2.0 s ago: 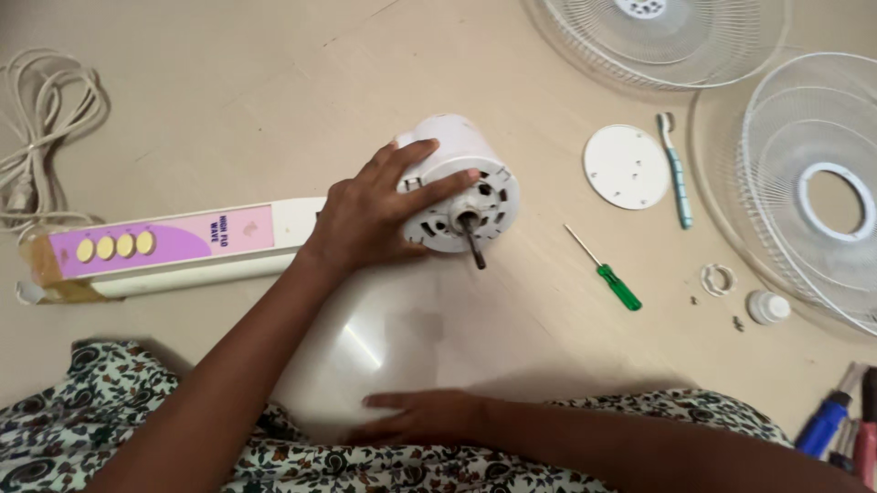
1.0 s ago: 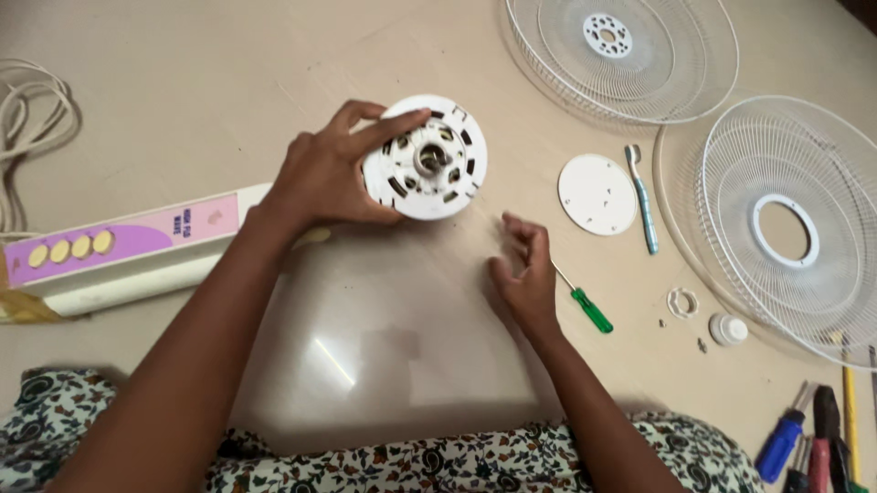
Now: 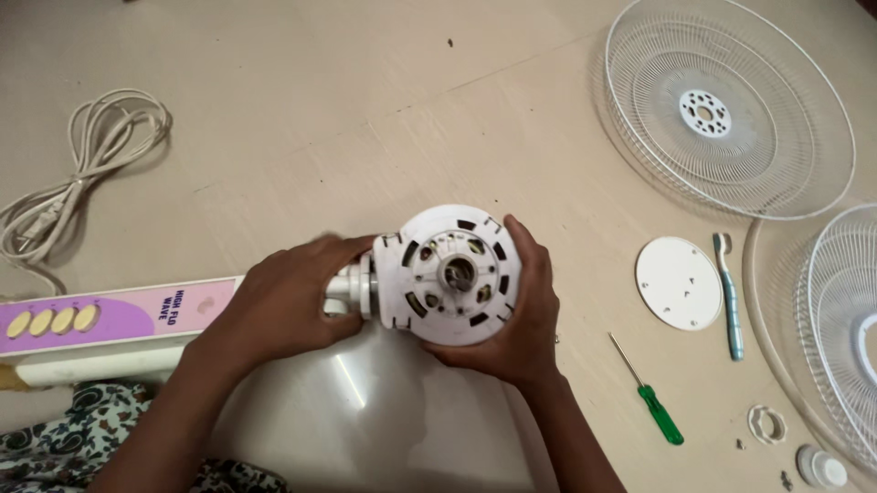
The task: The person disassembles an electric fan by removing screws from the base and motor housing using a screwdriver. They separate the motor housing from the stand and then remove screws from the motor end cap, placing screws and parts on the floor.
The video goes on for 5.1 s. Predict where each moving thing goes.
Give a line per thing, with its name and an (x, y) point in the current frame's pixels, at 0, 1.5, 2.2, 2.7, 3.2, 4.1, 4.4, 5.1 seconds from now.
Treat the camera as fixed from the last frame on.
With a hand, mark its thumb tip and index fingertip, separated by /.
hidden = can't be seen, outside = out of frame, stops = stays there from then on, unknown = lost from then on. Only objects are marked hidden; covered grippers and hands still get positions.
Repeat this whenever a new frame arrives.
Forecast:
white fan motor housing with stand: (445, 274) (455, 292) (457, 284) (456, 293) (452, 283) (459, 284) (467, 288) (465, 297)
left hand: (359, 323)/(379, 236) (401, 334)/(406, 245) (403, 335)/(407, 239) (409, 335)/(409, 242) (402, 331)/(401, 243) (406, 332)/(411, 232) (411, 325)/(414, 234) (409, 329)/(414, 241)
right hand: (422, 334)/(509, 218) (449, 361)/(507, 232) (438, 348)/(509, 231) (444, 357)/(512, 235) (443, 353)/(509, 226) (438, 345)/(511, 231) (450, 333)/(514, 237) (506, 279)/(511, 255)

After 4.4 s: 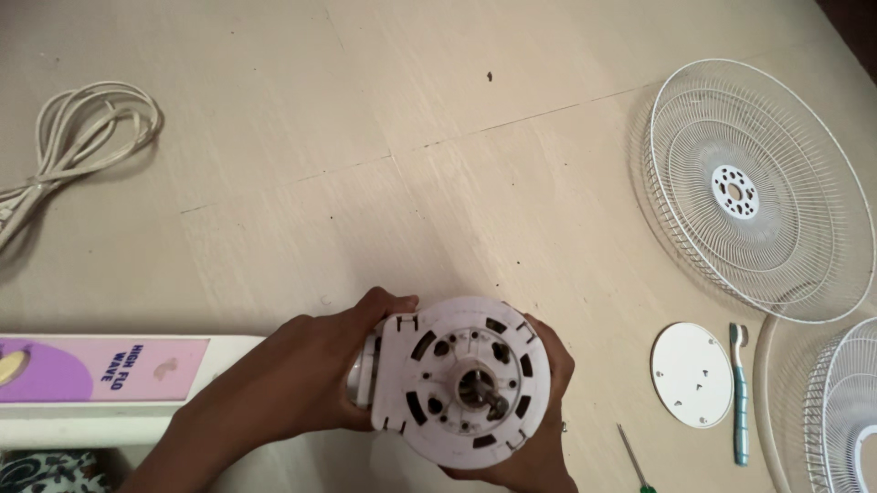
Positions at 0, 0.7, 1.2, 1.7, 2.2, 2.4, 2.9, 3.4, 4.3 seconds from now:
white fan motor housing with stand: (463, 381) (454, 378) (457, 379) (463, 378) (468, 383) (471, 384) (448, 370) (434, 359) (424, 366)
left hand: (393, 425)/(411, 305) (389, 426)/(408, 307) (388, 431)/(401, 314) (392, 423)/(406, 308) (399, 423)/(414, 311) (400, 422)/(411, 313) (382, 426)/(413, 307) (363, 416)/(411, 299) (379, 439)/(413, 302)
right hand: (434, 429)/(522, 323) (500, 355)/(507, 325) (496, 351)/(507, 311) (481, 361)/(525, 303) (465, 384)/(543, 292) (447, 426)/(549, 304) (417, 458)/(538, 321) (435, 447)/(464, 284) (423, 453)/(460, 284)

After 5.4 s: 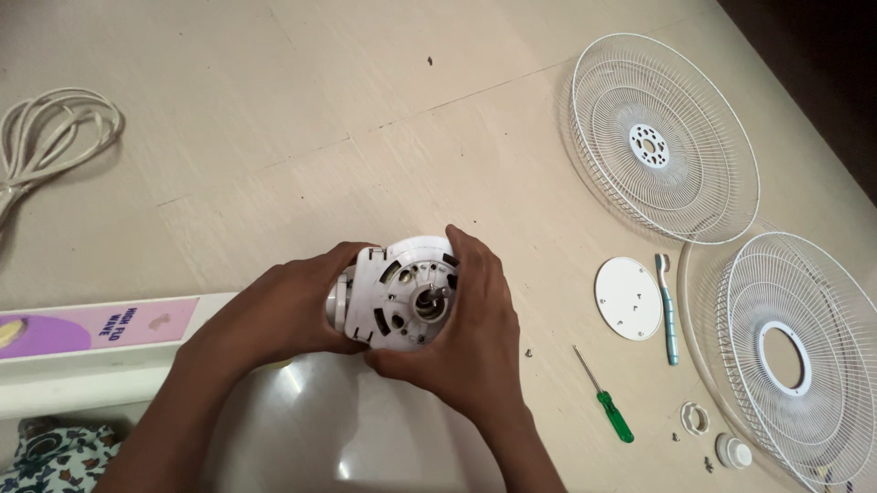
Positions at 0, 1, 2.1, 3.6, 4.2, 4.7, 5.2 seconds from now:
white fan motor housing with stand: (408, 293) (409, 299) (420, 303) (430, 301) (431, 300) stops
small metal screw: (529, 353) (529, 353) hidden (457, 349) (442, 347) (440, 348) (489, 324)
left hand: (375, 353)/(383, 257) (363, 362)/(384, 238) (402, 371)/(404, 219) (418, 367)/(419, 226) (426, 366)/(420, 227) (415, 370)/(421, 229) (424, 363)/(404, 231)
right hand: (376, 357)/(455, 228) (371, 352)/(466, 239) (494, 311)/(540, 263) (452, 365)/(464, 352) (429, 359)/(444, 340) (429, 362)/(443, 336) (498, 331)/(497, 316)

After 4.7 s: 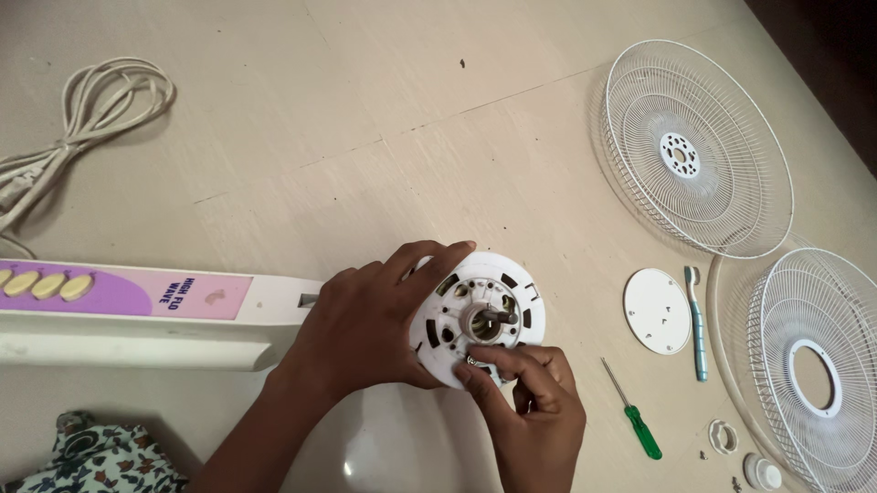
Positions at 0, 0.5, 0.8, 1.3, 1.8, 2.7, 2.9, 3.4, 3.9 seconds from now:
white fan motor housing with stand: (473, 315) (476, 315) (472, 320) (465, 312) (470, 304) (474, 306) (475, 304) stops
small metal screw: (476, 362) (526, 339) hidden hidden hidden (570, 312) (557, 344) (554, 341) (530, 348)
left hand: (452, 383)/(466, 243) (462, 376)/(449, 245) (449, 391)/(459, 251) (447, 369)/(440, 243) (451, 369)/(449, 233) (439, 379)/(451, 236) (444, 376)/(450, 232) (452, 369)/(448, 228) (452, 374)/(454, 236)
right hand: (463, 375)/(478, 350) (532, 347)/(531, 332) (538, 295)/(531, 290) (526, 269)/(516, 267) (527, 255)/(518, 255) (557, 317)/(567, 308) (544, 354)/(553, 347) (540, 346)/(546, 340) (522, 368)/(534, 360)

